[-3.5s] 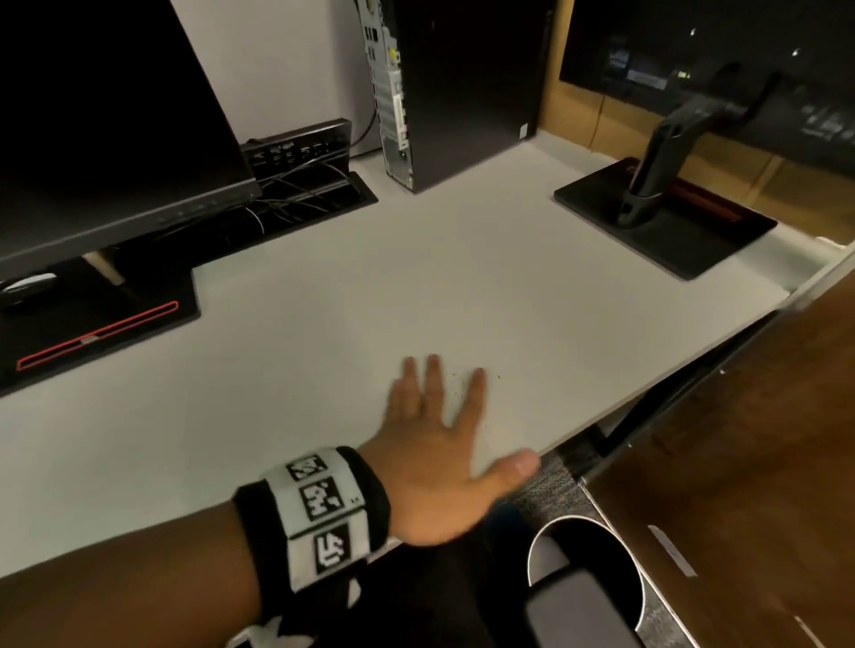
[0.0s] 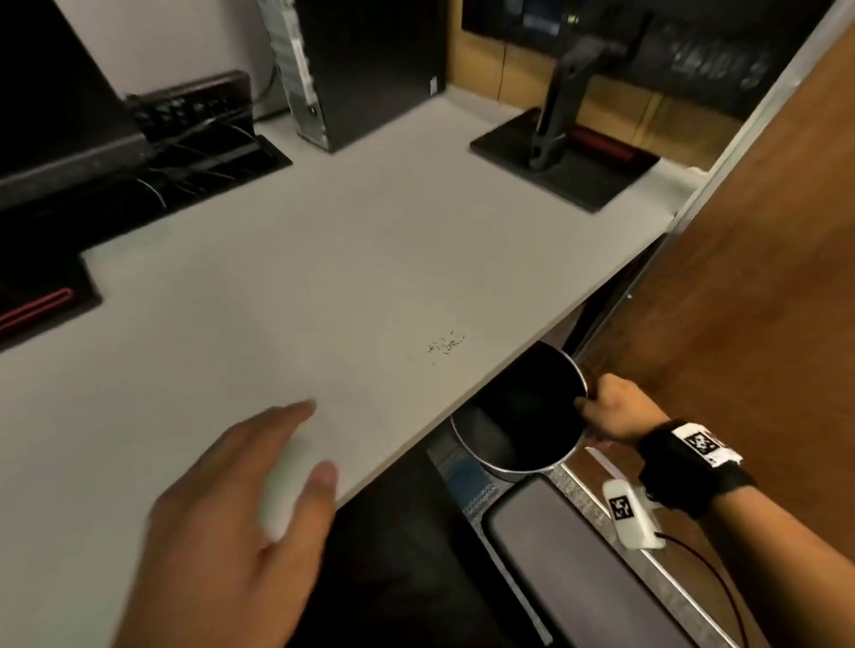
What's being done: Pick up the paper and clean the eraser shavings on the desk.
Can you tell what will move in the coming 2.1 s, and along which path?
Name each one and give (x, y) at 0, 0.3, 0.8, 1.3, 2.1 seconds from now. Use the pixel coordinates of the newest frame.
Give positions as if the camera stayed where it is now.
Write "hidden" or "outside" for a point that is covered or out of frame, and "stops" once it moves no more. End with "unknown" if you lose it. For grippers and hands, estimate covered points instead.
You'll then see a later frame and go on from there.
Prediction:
black waste bin with white rim: hidden (513, 409) (544, 404) (569, 371) (552, 402)

